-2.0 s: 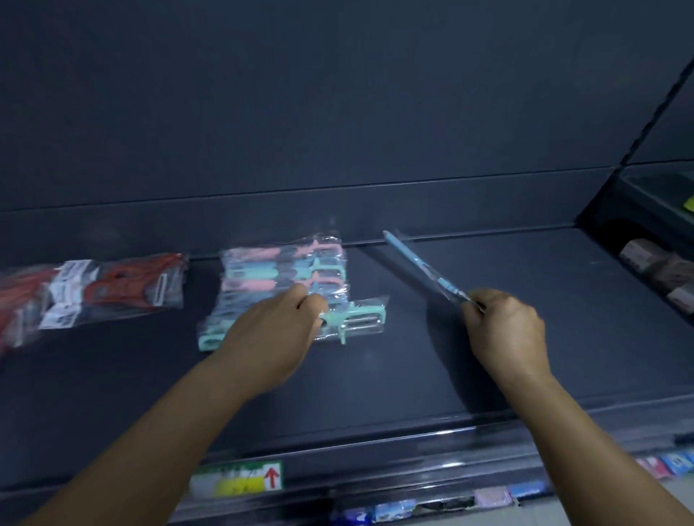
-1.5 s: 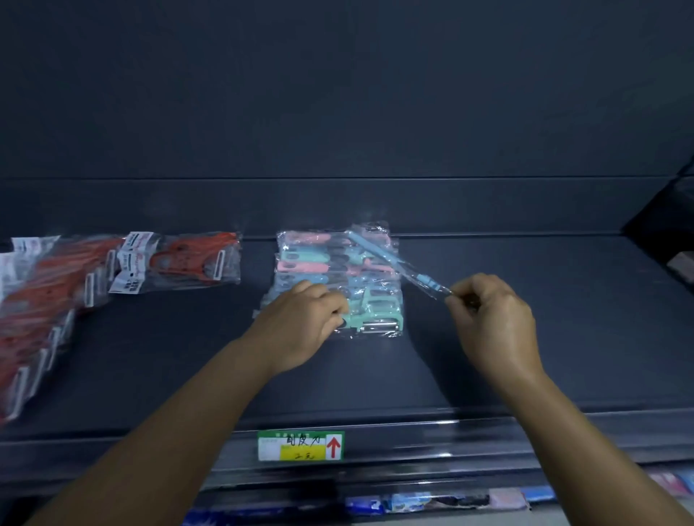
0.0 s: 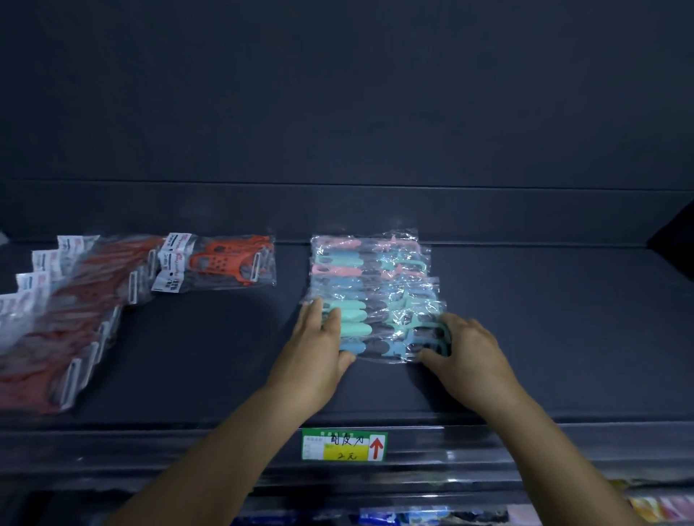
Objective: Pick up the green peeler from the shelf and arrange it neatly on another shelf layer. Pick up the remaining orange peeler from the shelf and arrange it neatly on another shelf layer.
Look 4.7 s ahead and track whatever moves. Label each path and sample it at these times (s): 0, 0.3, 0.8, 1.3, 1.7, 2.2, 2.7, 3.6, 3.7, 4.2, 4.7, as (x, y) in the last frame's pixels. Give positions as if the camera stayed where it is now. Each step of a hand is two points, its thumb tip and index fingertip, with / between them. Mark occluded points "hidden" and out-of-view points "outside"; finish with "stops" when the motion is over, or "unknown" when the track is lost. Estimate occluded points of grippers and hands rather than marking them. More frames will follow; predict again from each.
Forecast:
blue peeler in clear wrapper: (385, 348) (366, 350) stops
left hand: (354, 341)/(336, 293) (353, 343)/(326, 284) (58, 363)/(25, 313) outside unknown
right hand: (419, 347)/(437, 319) (384, 330)/(398, 274) (88, 353)/(92, 289) outside unknown

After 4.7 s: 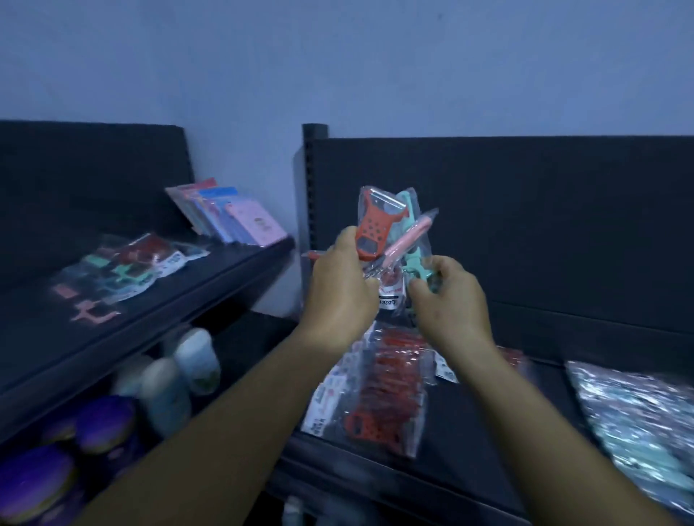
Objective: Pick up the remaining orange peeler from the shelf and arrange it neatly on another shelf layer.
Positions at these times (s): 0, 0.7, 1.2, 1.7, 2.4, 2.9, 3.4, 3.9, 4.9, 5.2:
orange peeler packets with white labels: (375, 230) outside outside outside outside outside outside outside (511, 387) (503, 389)
orange peeler packet with white label: hidden hidden hidden hidden outside outside outside outside (568, 424) (545, 430)
pink peeler in clear wrapper: (397, 249) outside outside outside outside outside outside outside hidden hidden
green peeler in clear wrapper: (413, 247) outside outside outside outside outside outside hidden hidden hidden
left hand: (372, 276)/(377, 244) outside outside outside outside outside outside outside (494, 383)/(508, 361) (486, 381)/(507, 362)
right hand: (416, 275)/(418, 257) outside outside outside outside outside outside outside (587, 394)/(588, 394) (568, 402)/(562, 411)

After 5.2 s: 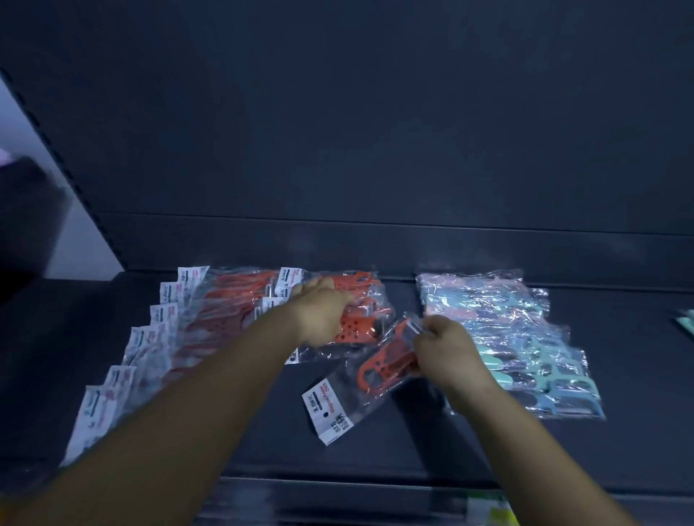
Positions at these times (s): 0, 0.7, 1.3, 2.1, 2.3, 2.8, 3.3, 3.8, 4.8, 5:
orange peeler packets with white labels: (349, 326) (342, 334) (342, 324) (340, 324) (342, 322) (336, 324) (331, 319) (335, 307) (339, 322) (341, 322)
orange peeler packet with white label: (385, 367) (344, 366) (339, 375) (341, 377) (341, 377) (347, 368) (347, 374) stops
left hand: (330, 322)/(355, 292) (339, 348)/(347, 314) (341, 328)/(330, 278) (342, 309)/(332, 272) (351, 337)/(344, 290) (321, 372)/(352, 325) (322, 372)/(350, 327) (319, 371)/(347, 327) (334, 368)/(350, 322) (351, 375)/(348, 318)
right hand: (409, 330)/(403, 341) (370, 351)/(380, 344) (352, 334)/(375, 317) (348, 306)/(362, 283) (375, 326)/(378, 307) (383, 365)/(386, 351) (368, 316)/(371, 278) (367, 306)/(362, 294) (385, 343)/(370, 332) (384, 340)/(371, 328)

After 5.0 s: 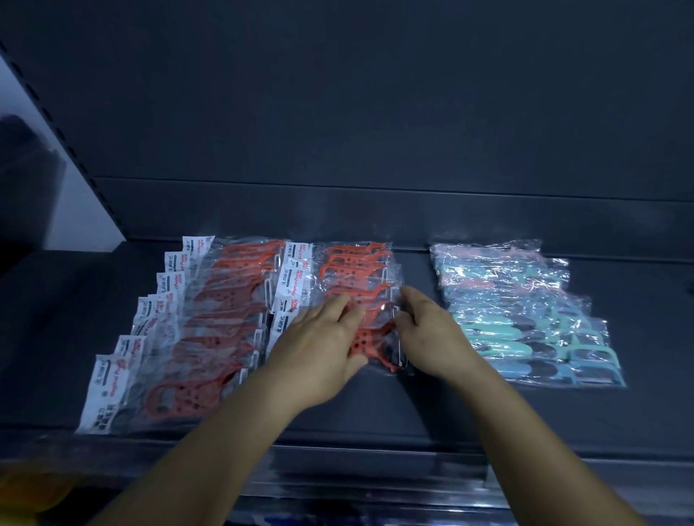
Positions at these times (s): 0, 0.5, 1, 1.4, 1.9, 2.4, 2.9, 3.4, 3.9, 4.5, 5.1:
orange peeler packets with white labels: (356, 291) (359, 303) (353, 305) stops
orange peeler packet with white label: (367, 344) (357, 346) (345, 340) stops
pink peeler in clear wrapper: hidden hidden outside outside outside outside outside outside outside (621, 389) (593, 420)
green peeler in clear wrapper: hidden hidden outside outside outside outside outside outside outside (605, 372) (577, 392)
green peeler in clear wrapper: hidden hidden outside outside outside outside outside outside outside (665, 391) (647, 421)
left hand: (367, 345)/(363, 287) (364, 310)/(335, 285) (482, 323)/(476, 272) outside/(679, 310) outside outside outside outside outside (547, 411)/(567, 382) (575, 406)/(548, 356)
right hand: (401, 309)/(386, 298) (393, 317)/(388, 308) (493, 322)/(493, 282) outside/(690, 323) outside outside outside outside outside (663, 390)/(659, 367) (627, 407)/(623, 374)

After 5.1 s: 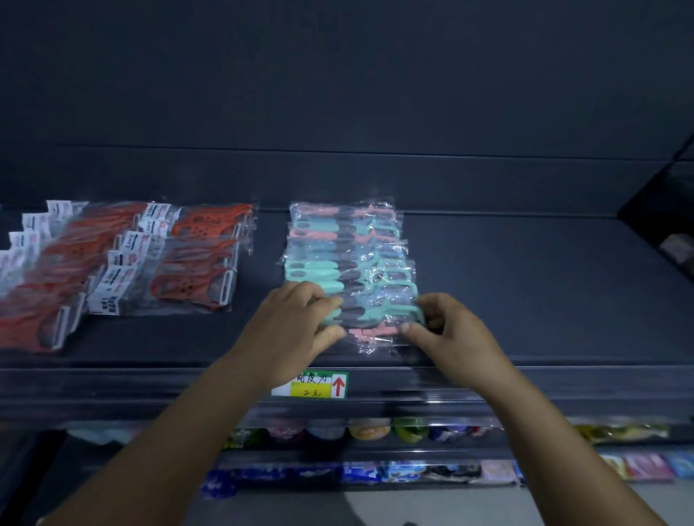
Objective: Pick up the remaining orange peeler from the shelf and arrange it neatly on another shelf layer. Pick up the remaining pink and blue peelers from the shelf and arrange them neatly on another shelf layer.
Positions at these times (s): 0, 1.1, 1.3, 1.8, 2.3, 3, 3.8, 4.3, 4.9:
green peeler in clear wrapper: (358, 314) (358, 310) (355, 304) (351, 333) (341, 347) (347, 341) (338, 332) hidden hidden
green peeler in clear wrapper: (356, 320) (341, 322) (341, 322) (341, 322) (341, 322) (341, 322) (341, 322) hidden hidden
left hand: (347, 325)/(344, 288) (323, 312)/(327, 299) (330, 302)/(327, 290) (323, 330)/(333, 308) (291, 330)/(296, 324) (307, 319)/(278, 281) (229, 321)/(203, 273) outside unknown
right hand: (397, 324)/(412, 301) (407, 308)/(412, 300) (412, 293)/(410, 300) (407, 321)/(411, 331) (408, 336)/(415, 345) (398, 333)/(412, 319) (291, 309)/(294, 258) outside outside

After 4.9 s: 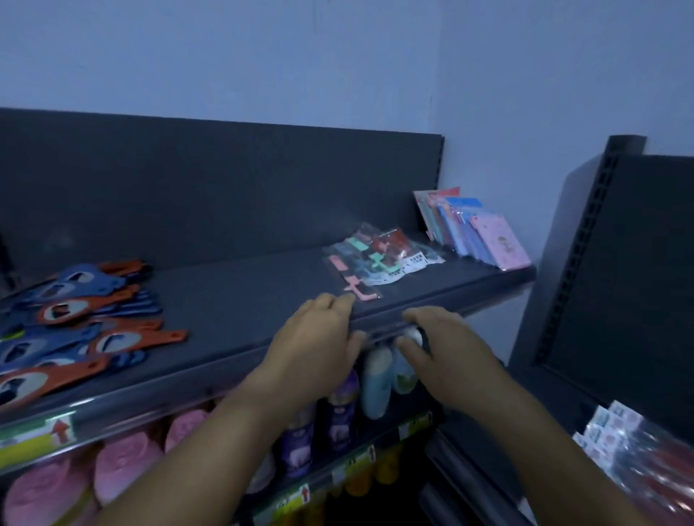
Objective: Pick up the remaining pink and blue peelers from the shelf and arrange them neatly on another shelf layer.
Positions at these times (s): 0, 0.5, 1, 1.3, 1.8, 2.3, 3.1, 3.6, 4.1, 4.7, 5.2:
bunch of wrapped green, pink and blue peelers: (360, 262) (367, 254) (353, 258) (342, 260) (331, 266) (325, 249) (333, 239) (378, 228) (605, 321) hidden hidden
bunch of wrapped orange and pink peelers: (393, 246) (393, 243) (382, 253) (374, 252) (372, 257) (373, 240) (392, 226) (433, 215) outside hidden hidden
orange peeler packet with white label: hidden hidden hidden (356, 262) (350, 265) (348, 252) (352, 281) (332, 279) (332, 279) hidden hidden
left hand: (364, 325)/(355, 287) (389, 260)/(366, 247) (373, 262)/(340, 235) (365, 264)/(323, 243) (341, 263)/(317, 239) (330, 250)/(323, 225) (338, 243)/(333, 221) (388, 235)/(380, 201) (620, 348)/(612, 275) unknown
right hand: (395, 331)/(398, 306) (399, 249)/(401, 240) (386, 256)/(393, 243) (374, 261)/(388, 252) (383, 260)/(381, 255) (383, 249)/(387, 239) (410, 239)/(409, 234) (454, 227)/(453, 221) outside unknown

